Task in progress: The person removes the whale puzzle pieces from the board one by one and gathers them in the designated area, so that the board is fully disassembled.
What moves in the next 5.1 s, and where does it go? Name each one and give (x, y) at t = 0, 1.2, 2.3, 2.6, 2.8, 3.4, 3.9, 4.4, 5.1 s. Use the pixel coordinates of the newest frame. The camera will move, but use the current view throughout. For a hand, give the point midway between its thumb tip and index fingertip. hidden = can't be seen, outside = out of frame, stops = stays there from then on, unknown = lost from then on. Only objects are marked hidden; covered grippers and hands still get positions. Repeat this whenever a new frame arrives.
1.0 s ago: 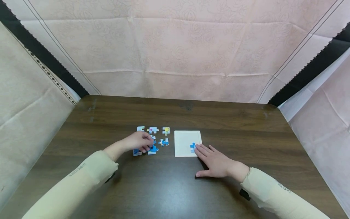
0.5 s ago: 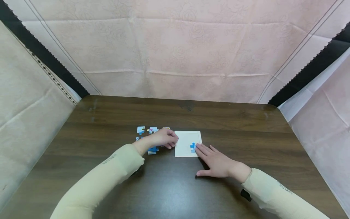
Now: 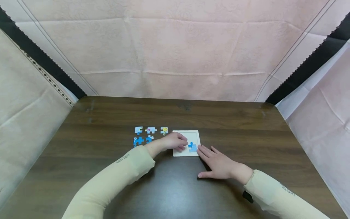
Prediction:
light blue puzzle piece: (192, 148) (194, 147) (192, 143) (188, 140) (183, 139) (171, 141) (166, 147) (165, 150) (165, 152)
left hand: (187, 143) (191, 144) (188, 141) (184, 137) (179, 136) (168, 138) (163, 144) (161, 147) (161, 150)

